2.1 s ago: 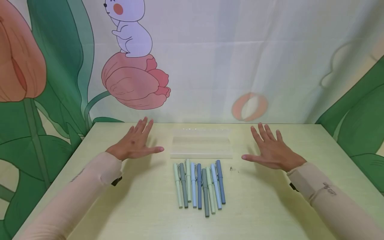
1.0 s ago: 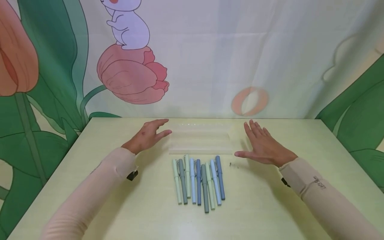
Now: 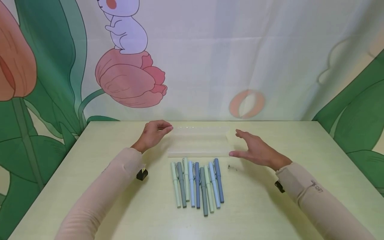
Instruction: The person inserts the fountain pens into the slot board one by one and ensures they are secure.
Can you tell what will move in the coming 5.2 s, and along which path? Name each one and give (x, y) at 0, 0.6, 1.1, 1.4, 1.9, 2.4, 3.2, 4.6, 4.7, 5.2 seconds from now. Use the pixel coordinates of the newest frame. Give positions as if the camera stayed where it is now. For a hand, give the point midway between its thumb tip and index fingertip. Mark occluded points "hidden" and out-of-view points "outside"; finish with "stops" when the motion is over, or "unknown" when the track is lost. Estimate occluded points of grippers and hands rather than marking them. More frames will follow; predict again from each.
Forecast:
left hand: (174, 127) (174, 128) (174, 128) (174, 128) (175, 128) (175, 128) (173, 136) stops
right hand: (229, 140) (228, 143) (226, 146) (226, 147) (225, 150) (222, 154) (223, 153) (222, 155) (222, 156) (219, 160)

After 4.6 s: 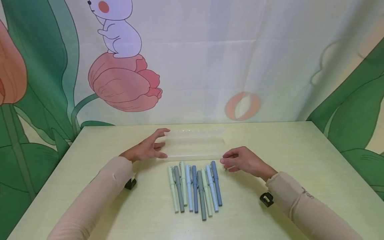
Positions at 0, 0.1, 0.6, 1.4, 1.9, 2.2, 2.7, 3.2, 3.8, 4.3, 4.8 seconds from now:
dark blue fountain pen: (217, 183) (217, 183) (217, 183) (216, 183) (220, 183) (222, 182) (222, 180) (224, 173) (224, 160) (223, 151) (224, 139)
right hand: (219, 157) (219, 158) (216, 162) (212, 166) (215, 166) (217, 166) (218, 165) (219, 156) (220, 145) (220, 137) (221, 127)

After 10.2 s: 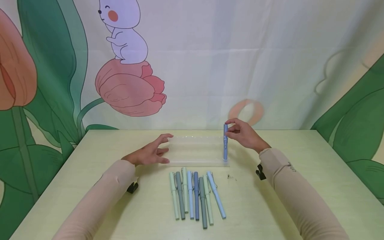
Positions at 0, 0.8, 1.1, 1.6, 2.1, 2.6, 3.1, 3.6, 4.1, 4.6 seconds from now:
right hand: (223, 129) (223, 129) (223, 128) (230, 128) (232, 133) (228, 141) (224, 150) (220, 157) (217, 162) (215, 166)

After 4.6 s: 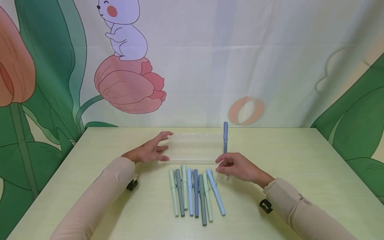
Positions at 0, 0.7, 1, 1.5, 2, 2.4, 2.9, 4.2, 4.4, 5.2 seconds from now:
light blue fountain pen: (216, 192) (216, 192) (216, 192) (216, 192) (216, 193) (221, 189) (221, 189) (222, 184) (223, 182) (219, 176)
right hand: (215, 163) (213, 168) (213, 172) (211, 174) (210, 176) (213, 173) (213, 169) (213, 162) (213, 159) (214, 152)

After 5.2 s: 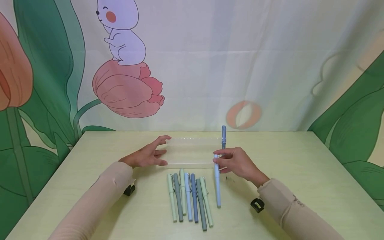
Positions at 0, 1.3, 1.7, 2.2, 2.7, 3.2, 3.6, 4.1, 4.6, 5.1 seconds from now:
light blue fountain pen: (217, 181) (218, 168) (218, 163) (213, 154) (205, 147) (198, 146) (190, 145) (184, 143) (179, 141) (175, 142)
right hand: (213, 156) (215, 145) (214, 141) (209, 132) (202, 127) (194, 127) (187, 126) (182, 124) (177, 123) (175, 124)

